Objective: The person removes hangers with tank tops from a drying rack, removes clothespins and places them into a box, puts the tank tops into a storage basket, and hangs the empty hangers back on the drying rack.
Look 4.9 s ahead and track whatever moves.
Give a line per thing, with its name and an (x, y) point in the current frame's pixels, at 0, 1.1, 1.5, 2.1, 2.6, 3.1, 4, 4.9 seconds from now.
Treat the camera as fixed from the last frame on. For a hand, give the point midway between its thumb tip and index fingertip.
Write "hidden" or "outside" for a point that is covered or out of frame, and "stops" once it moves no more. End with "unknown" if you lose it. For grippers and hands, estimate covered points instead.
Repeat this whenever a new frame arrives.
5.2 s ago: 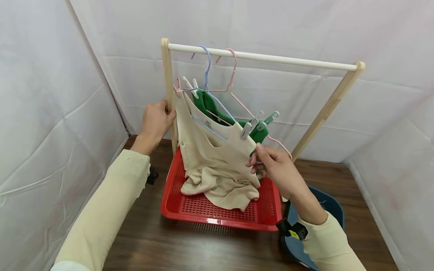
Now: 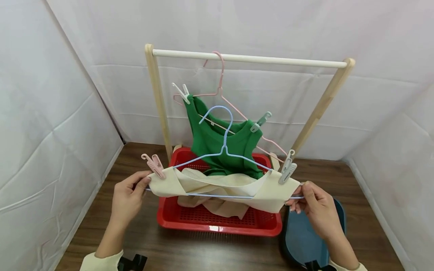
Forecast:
light blue wire hanger: (224, 156) (225, 163) (230, 172) (232, 174) stops
light gray clothespin: (288, 169) (284, 171) (285, 182) (291, 186) (296, 185) (310, 186) (315, 188) (319, 200)
pink clothespin: (155, 166) (162, 177) (165, 181) stops
left hand: (157, 174) (162, 186) (165, 188) (165, 191) stops
right hand: (299, 188) (294, 178) (286, 176) (292, 178) (298, 177) (312, 177) (315, 178) (318, 189)

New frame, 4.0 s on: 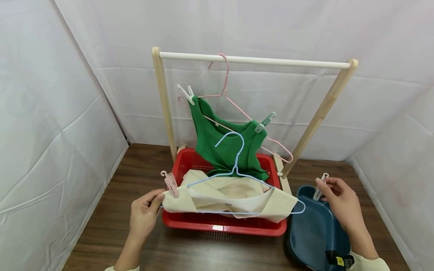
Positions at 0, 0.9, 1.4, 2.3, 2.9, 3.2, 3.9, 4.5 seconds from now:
light blue wire hanger: (235, 176) (235, 177) (235, 177) (236, 175) (239, 177) (241, 179) stops
cream tank top: (228, 197) (228, 197) (228, 197) (228, 196) (230, 197) (232, 197) (229, 198) (215, 197)
light gray clothespin: (320, 187) (323, 199) (316, 205) (302, 213) stops
pink clothespin: (170, 184) (170, 184) (171, 184) (172, 182) (175, 184) (177, 185) stops
right hand: (319, 178) (323, 189) (311, 198) (315, 189) (309, 177) (301, 178) (261, 184) (223, 187)

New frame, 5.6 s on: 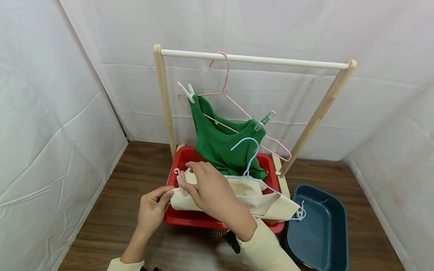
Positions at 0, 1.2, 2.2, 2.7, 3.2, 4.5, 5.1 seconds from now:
cream tank top: (241, 196) (240, 196) (237, 196) (238, 197) (238, 196) (216, 195) (228, 196)
pink clothespin: (182, 181) (182, 176) (178, 179) (178, 178) (181, 176) (230, 181) (269, 186)
right hand: (186, 175) (183, 175) (177, 179) (178, 177) (181, 174) (227, 181) (268, 182)

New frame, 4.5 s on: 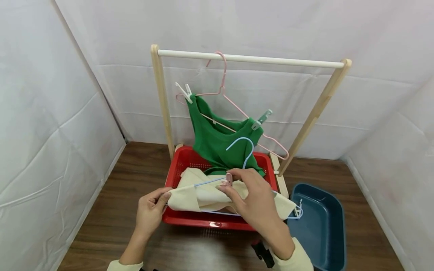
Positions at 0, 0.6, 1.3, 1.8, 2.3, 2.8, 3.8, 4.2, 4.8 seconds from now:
cream tank top: (214, 195) (227, 195) stops
pink clothespin: (228, 180) (266, 185) (303, 196) (316, 199) (313, 200) (316, 215) stops
right hand: (225, 181) (266, 181) (300, 189) (313, 191) (310, 192) (311, 190) (282, 186) (278, 190) (281, 193)

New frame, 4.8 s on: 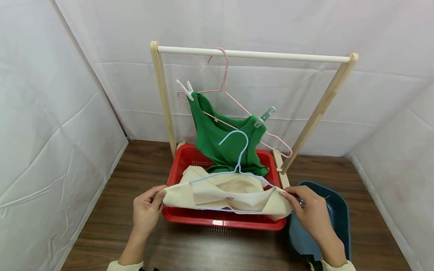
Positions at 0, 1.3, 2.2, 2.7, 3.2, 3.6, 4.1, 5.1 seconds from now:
light blue wire hanger: (237, 174) (213, 164) (205, 148) (214, 148) (224, 154) (229, 160) (232, 162) (252, 164)
cream tank top: (227, 193) (223, 192) (222, 192) (216, 193) stops
left hand: (170, 187) (151, 184) (152, 181) (159, 180) (164, 180) (167, 182) (170, 182) (173, 179)
right hand: (284, 192) (297, 187) (287, 185) (278, 181) (303, 175) (295, 175) (287, 180) (308, 184)

